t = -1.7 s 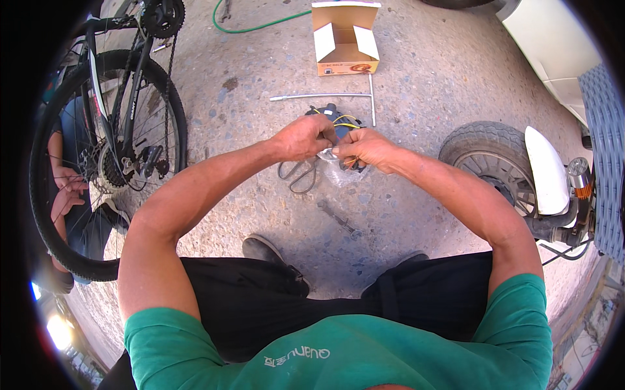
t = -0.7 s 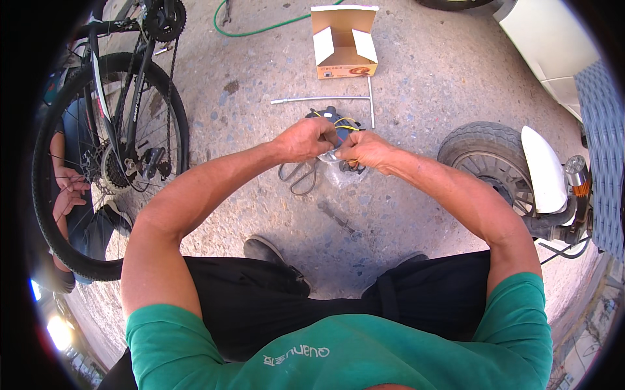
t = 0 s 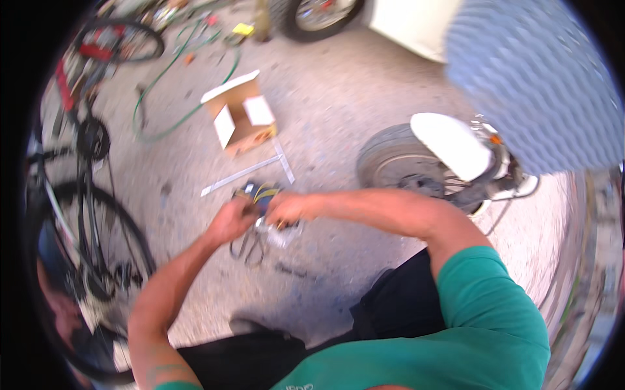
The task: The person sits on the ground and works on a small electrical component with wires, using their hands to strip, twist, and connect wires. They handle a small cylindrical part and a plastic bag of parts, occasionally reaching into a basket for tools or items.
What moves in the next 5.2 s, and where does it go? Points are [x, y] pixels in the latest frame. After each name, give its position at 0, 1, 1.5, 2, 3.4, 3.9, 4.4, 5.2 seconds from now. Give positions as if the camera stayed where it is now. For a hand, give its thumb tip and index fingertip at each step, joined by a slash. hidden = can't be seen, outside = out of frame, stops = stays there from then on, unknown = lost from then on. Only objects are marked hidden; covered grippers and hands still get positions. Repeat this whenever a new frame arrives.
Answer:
black electrical tape roll: hidden hidden hidden hidden hidden hidden [578, 144] [217, 218]
black and chrome headlight unit with colored wires: [260, 201] [264, 210] [272, 207] [267, 201] [252, 211] stops
left hand: [255, 217]/[257, 210] [270, 183]/[270, 179] [277, 197]/[272, 192] [263, 228]/[255, 225] [306, 230]/[294, 218] [317, 267]/[310, 246] [237, 140]/[241, 143] [224, 229]/[222, 217]
right hand: [270, 224]/[275, 226] [332, 225]/[318, 208] unknown

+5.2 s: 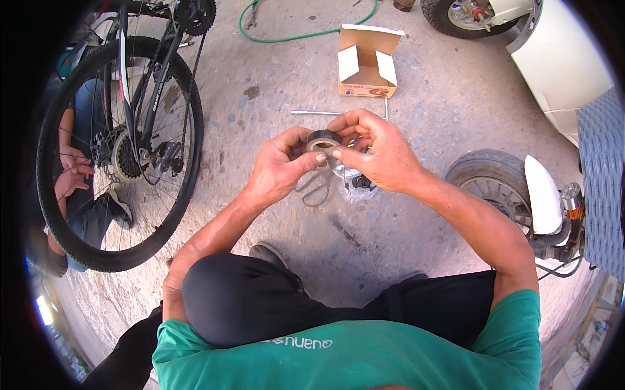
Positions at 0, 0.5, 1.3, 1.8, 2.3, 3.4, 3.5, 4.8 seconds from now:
black electrical tape roll: [323, 142] [320, 141] [318, 133] [312, 136] [311, 137] [323, 138] [324, 139] [313, 147]
left hand: [321, 157]/[321, 143] [321, 165]/[313, 145] [299, 135]/[300, 122] [300, 150]/[303, 120] [299, 150]/[301, 127] [302, 153]/[314, 149] [302, 154]/[313, 149] [318, 168]/[323, 156]
right hand: [336, 151]/[333, 130] [332, 145]/[324, 128] [335, 122]/[315, 125] [330, 126]/[323, 134] [331, 118]/[318, 137] [317, 163]/[323, 125] [318, 165]/[323, 123] [321, 163]/[311, 128]

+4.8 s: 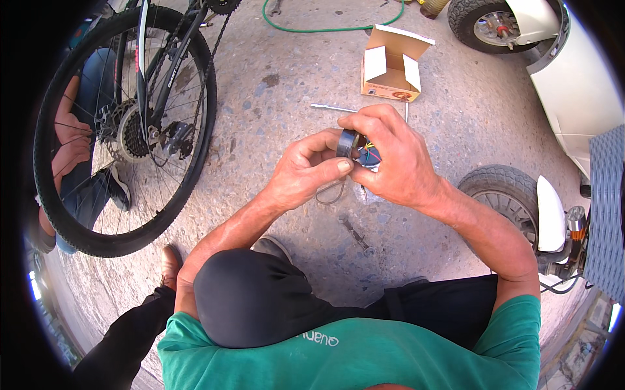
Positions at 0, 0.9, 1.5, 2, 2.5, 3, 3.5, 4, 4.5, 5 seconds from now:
black electrical tape roll: [348, 144] [351, 139] [353, 143] [355, 142] [355, 147] [354, 150] [353, 144] [351, 143] [351, 142] [354, 129]
left hand: [347, 166]/[352, 154] [340, 158]/[353, 152] [330, 147]/[332, 123] [335, 156]/[335, 139] [337, 169]/[338, 152] [335, 169]/[333, 160] [337, 166]/[333, 153] [337, 164]/[332, 152] [336, 160]/[332, 149] [329, 143]/[331, 133]
right hand: [350, 161]/[348, 124] [354, 168]/[346, 114] [354, 167]/[348, 121] [362, 143]/[348, 130] [356, 152]/[351, 143] [354, 154]/[352, 148] [354, 148]/[352, 145] [355, 147]/[351, 146] [356, 145]/[352, 141] [353, 154]/[356, 138]

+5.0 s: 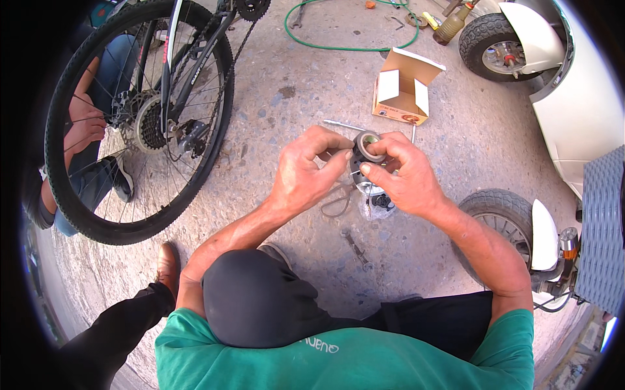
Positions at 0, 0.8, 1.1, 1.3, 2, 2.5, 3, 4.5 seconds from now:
left hand: [345, 158]/[348, 148] [346, 159]/[345, 155] [344, 157]/[343, 154] [344, 152]/[344, 148] [347, 158]/[348, 150] [346, 154]/[349, 141] [344, 156]/[338, 149] [333, 143]/[331, 142]

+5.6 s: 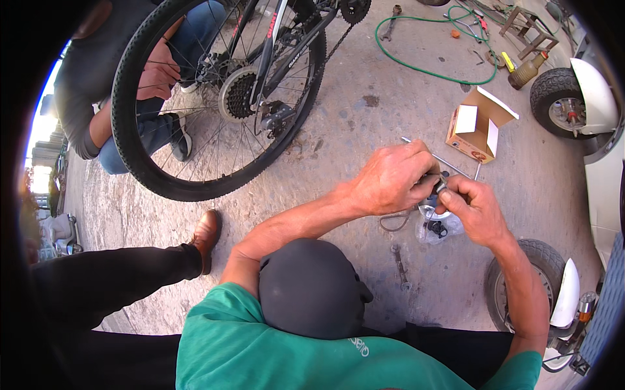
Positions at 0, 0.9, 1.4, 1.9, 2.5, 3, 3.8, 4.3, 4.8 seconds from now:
black electrical tape roll: [439, 183] [432, 179] [403, 180] [411, 213] [422, 223] stops
black and chrome headlight unit with colored wires: [433, 199] [433, 199] [433, 199] [443, 193] [451, 195] stops
left hand: [428, 176]/[428, 170] [428, 173]/[423, 179] [409, 177]/[409, 179] [417, 222]/[412, 219] [429, 232]/[421, 228] [429, 235]/[425, 232] [424, 237]/[421, 228] [427, 235]/[423, 217] [429, 233]/[423, 219]
right hand: [441, 196]/[443, 202] [426, 198]/[432, 183] [431, 222]/[435, 217] [430, 230]/[429, 225] [440, 228]/[436, 231] [437, 232]/[433, 234] [437, 231]/[435, 231] stops

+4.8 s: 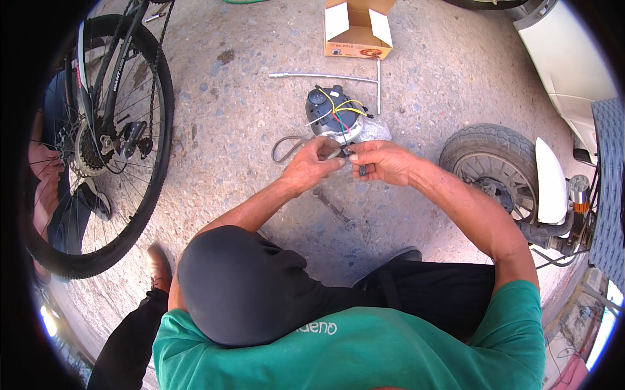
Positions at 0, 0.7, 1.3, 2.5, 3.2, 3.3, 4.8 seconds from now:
black electrical tape roll: [333, 153] [333, 152] [333, 153] [330, 150] [360, 130] [353, 125] [334, 157]
black and chrome headlight unit with colored wires: [333, 114] [325, 112] [328, 115] [348, 112] [322, 114] [315, 114] [339, 118]
left hand: [344, 162]/[335, 148] [345, 163]/[337, 144] [345, 164]/[339, 149] [341, 152]/[335, 151] [364, 132]/[360, 124] [361, 126]/[353, 124] [341, 164]/[340, 159]
right hand: [352, 157]/[345, 155] [350, 159]/[350, 155] [352, 157]/[353, 154] [355, 157]/[359, 155] [365, 153]/[372, 154] [362, 149]/[369, 148] [354, 158]/[352, 157]

